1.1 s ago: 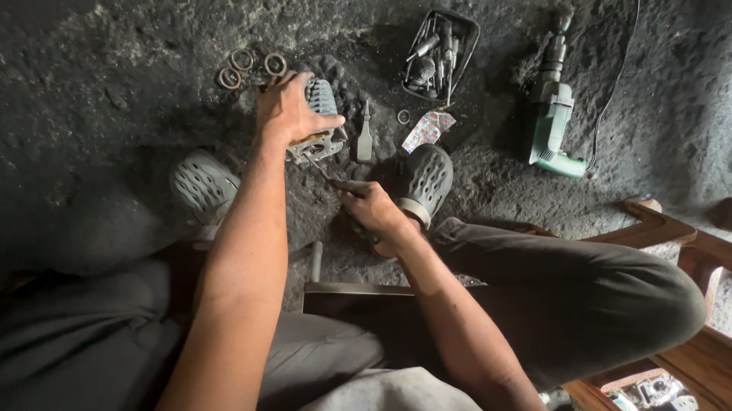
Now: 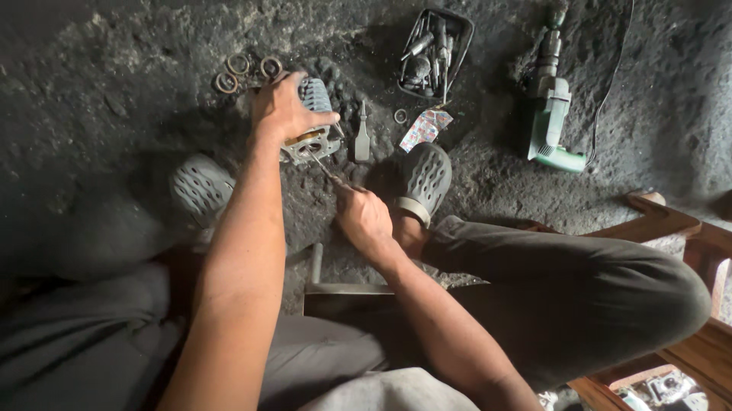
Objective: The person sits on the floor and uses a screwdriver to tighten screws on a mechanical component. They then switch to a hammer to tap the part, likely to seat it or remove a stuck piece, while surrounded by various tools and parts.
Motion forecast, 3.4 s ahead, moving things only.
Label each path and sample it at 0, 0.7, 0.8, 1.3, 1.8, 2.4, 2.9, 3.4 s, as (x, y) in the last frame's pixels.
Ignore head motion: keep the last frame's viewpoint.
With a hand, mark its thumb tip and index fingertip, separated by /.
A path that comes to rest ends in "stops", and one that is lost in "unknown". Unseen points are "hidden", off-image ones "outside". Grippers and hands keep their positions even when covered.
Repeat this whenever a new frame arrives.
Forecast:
finned metal cylinder head: (310, 123) (255, 123) (264, 119) (286, 123) (295, 140) stops
long flat screwdriver with green handle: (337, 183) (308, 134) (321, 132) (327, 111) (365, 108) (326, 196) stops
left hand: (344, 121)/(302, 63) (220, 78)/(213, 76) (230, 87)/(219, 75) (228, 71)/(213, 86) (325, 114)/(270, 75) (305, 110)/(269, 85) (310, 119)/(275, 89) (309, 121)/(277, 93)
right hand: (342, 192)/(340, 181) (291, 122)/(287, 121) (300, 119)/(295, 114) (310, 116)/(312, 106) (347, 111)/(355, 94) (332, 206)/(320, 185) (328, 207)/(314, 188) (332, 208)/(322, 196)

